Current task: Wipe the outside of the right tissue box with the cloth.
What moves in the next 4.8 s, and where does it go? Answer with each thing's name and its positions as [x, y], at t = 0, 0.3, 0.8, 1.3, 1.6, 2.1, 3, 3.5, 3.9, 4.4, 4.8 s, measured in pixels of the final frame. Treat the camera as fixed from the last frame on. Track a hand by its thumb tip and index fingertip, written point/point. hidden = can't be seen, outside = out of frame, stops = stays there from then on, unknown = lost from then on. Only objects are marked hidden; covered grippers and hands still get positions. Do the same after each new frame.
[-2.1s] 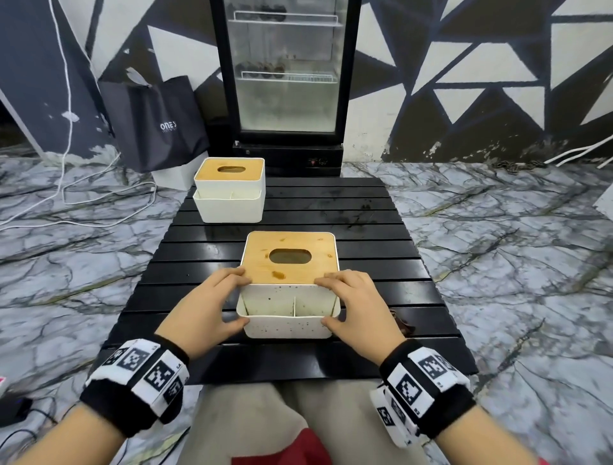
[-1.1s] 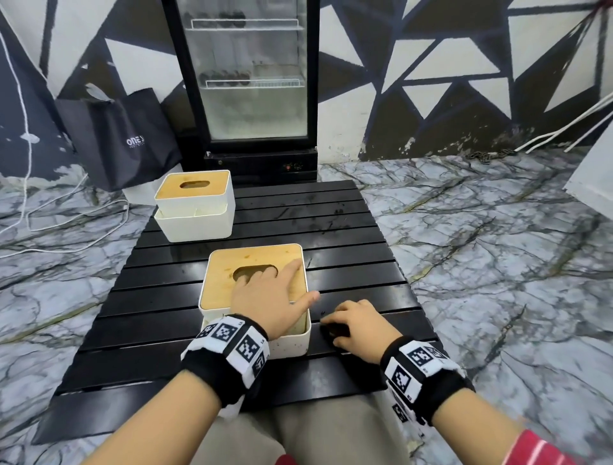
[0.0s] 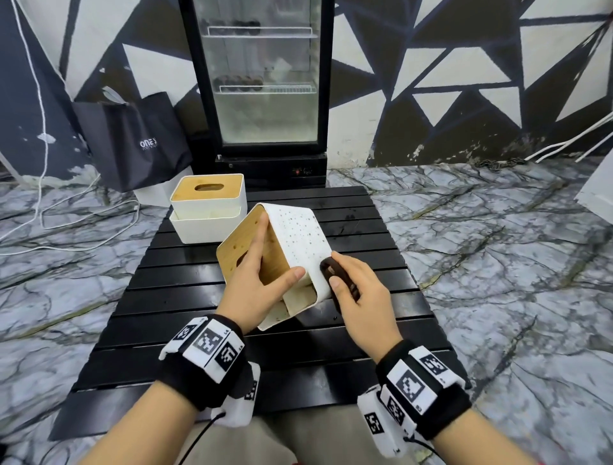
dark brown cloth: [337, 274] [312, 257] [297, 244] [255, 221] [246, 216] [230, 215] [249, 235] [280, 219] [285, 212] [255, 200] [266, 200]
left hand: [303, 270]/[264, 207] [297, 264]/[256, 206] [296, 266]/[262, 205] [300, 268]/[272, 206] [301, 270]/[277, 206] [299, 272]/[273, 207] [291, 259]/[263, 206] [295, 262]/[267, 204] stops
right hand: [332, 279]/[327, 254] [328, 268]/[321, 246] [323, 266]/[317, 242] [312, 267]/[305, 241] [312, 257]/[301, 233] [305, 259]/[296, 231] [314, 267]/[304, 235] [325, 247]/[315, 217] [326, 237]/[317, 208] [307, 237]/[297, 205] [310, 229]/[300, 199]

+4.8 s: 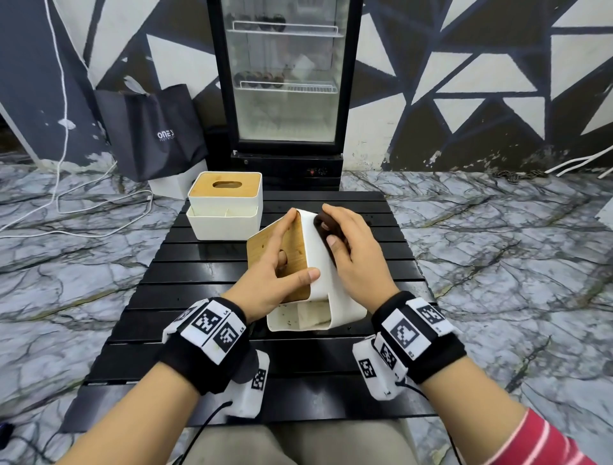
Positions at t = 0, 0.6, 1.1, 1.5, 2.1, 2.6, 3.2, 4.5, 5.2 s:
stained white tissue box with wooden lid: [306, 269] [298, 266] [300, 265] [306, 266] [309, 272] [311, 274] [313, 280] [307, 270] [312, 269]
dark brown cloth: [327, 228] [325, 265] [341, 271] [333, 274] [331, 251] [329, 242] [334, 233] [356, 267] [351, 271]
left hand: [317, 270]/[292, 208] [316, 261]/[286, 205] [310, 258]/[286, 203] [324, 268]/[299, 206] [324, 276]/[301, 209] [331, 283]/[309, 212] [327, 291]/[309, 216] [322, 272]/[293, 224] [332, 288]/[305, 224]
right hand: [333, 239]/[324, 207] [329, 277]/[322, 244] [345, 286]/[338, 254] [336, 283]/[329, 250] [335, 261]/[328, 232] [335, 252]/[328, 220] [340, 243]/[330, 213] [355, 272]/[350, 243] [353, 277]/[346, 251]

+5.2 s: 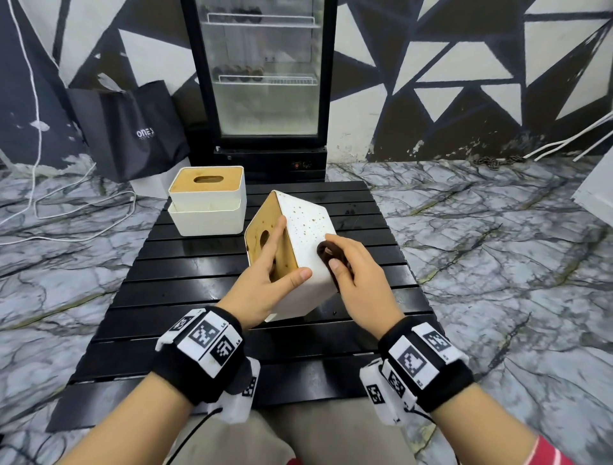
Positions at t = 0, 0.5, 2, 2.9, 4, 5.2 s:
stained white tissue box with wooden lid: [291, 254] [294, 253] [297, 252] [298, 255] [308, 256] [303, 254]
dark brown cloth: [330, 255] [321, 249] [321, 247] [320, 242] [331, 223] [309, 244]
left hand: [310, 271]/[283, 212] [312, 269]/[290, 211] [312, 267]/[290, 211] [299, 264]/[281, 208] [310, 275]/[296, 213] [312, 265]/[295, 208]
right hand: [332, 261]/[325, 237] [322, 255]/[313, 231] [324, 255]/[313, 232] [323, 255]/[314, 228] [334, 232]/[326, 204] [315, 254]/[305, 224]

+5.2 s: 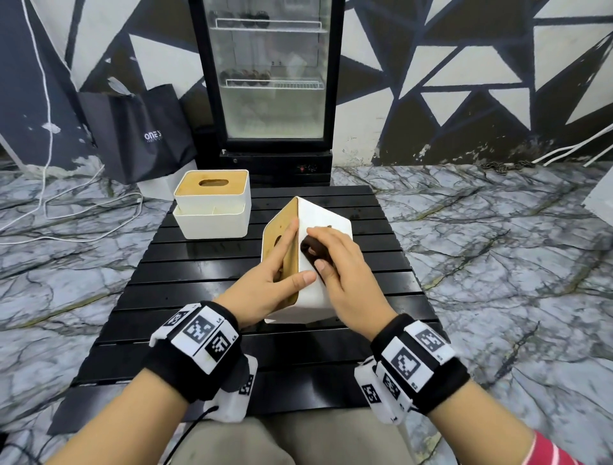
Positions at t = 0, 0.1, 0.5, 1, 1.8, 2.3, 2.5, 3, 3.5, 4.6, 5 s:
dark brown cloth: [313, 250] [313, 241] [311, 259] [311, 263] [320, 247] [323, 231] [318, 232] [331, 219] [319, 260] [323, 220] [337, 226]
left hand: [316, 272]/[299, 214] [316, 269]/[297, 215] [312, 264]/[290, 209] [310, 262]/[282, 210] [314, 276]/[295, 215] [320, 285]/[307, 217] [322, 289]/[307, 218] [320, 287]/[308, 217] [318, 283]/[299, 220] [316, 293]/[300, 221] [314, 294]/[283, 205]
right hand: [319, 260]/[309, 230] [319, 253]/[307, 223] [314, 273]/[304, 242] [315, 275]/[303, 246] [323, 258]/[316, 228] [328, 243]/[321, 214] [323, 244]/[315, 214] [333, 229]/[328, 202] [322, 272]/[314, 239] [326, 229]/[318, 200] [339, 234]/[331, 205]

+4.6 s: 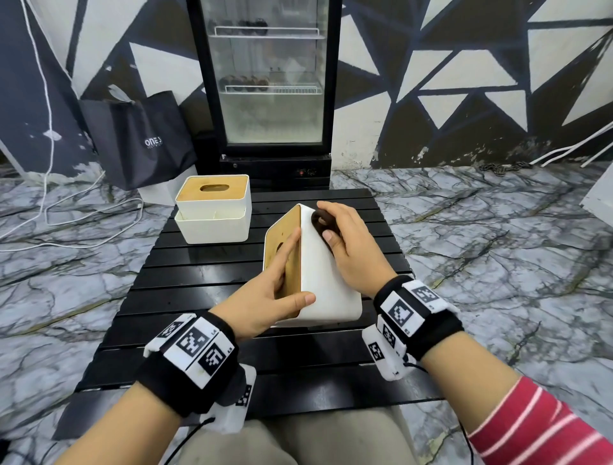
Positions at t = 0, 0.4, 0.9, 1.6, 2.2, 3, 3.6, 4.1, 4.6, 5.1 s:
stained white tissue box with wooden lid: [311, 267] [311, 275] [305, 277] [308, 276] [303, 274] [302, 273] [310, 272] [313, 274] [311, 273] [308, 273]
dark brown cloth: [324, 223] [338, 229] [352, 245] [350, 264] [334, 268] [317, 248] [324, 235] [329, 234] [326, 248] [327, 262]
left hand: [318, 296]/[301, 225] [316, 296]/[284, 210] [309, 297]/[304, 236] [317, 276]/[291, 224] [320, 273]/[288, 220] [318, 279]/[293, 222] [328, 285]/[308, 225] [334, 290]/[317, 227] [329, 288]/[311, 225] [328, 279]/[307, 221]
right hand: [327, 233]/[318, 205] [339, 238]/[331, 209] [347, 250]/[340, 222] [348, 267]/[342, 240] [338, 275]/[330, 249] [321, 254]/[310, 231] [329, 242]/[317, 222] [333, 241]/[320, 220] [331, 255]/[320, 232] [334, 274]/[323, 246]

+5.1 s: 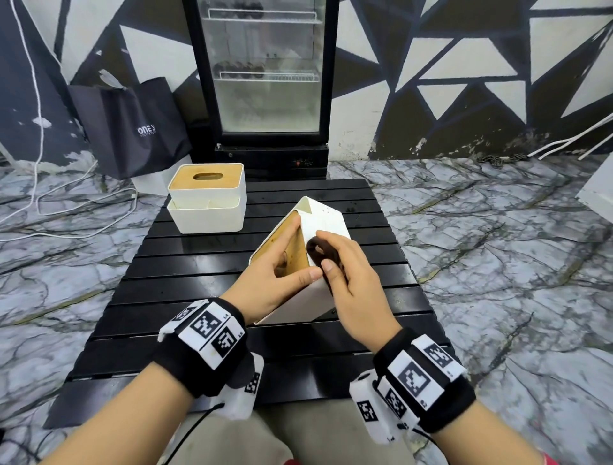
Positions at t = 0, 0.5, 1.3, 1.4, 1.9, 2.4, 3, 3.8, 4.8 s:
dark brown cloth: [321, 251] [320, 257] [313, 267] [311, 261] [316, 220] [325, 207] [306, 250] [326, 256] [326, 249]
left hand: [321, 268]/[301, 209] [313, 265]/[294, 209] [291, 264]/[284, 215] [296, 268]/[284, 216] [302, 272]/[290, 219] [306, 271]/[293, 215] [304, 265]/[284, 216] [312, 256]/[283, 211] [317, 267]/[297, 213]
right hand: [328, 263]/[317, 235] [324, 267]/[315, 240] [322, 275]/[307, 249] [320, 267]/[305, 243] [326, 229]/[310, 206] [331, 219]/[321, 193] [313, 260]/[302, 231] [332, 271]/[325, 236] [332, 262]/[321, 231]

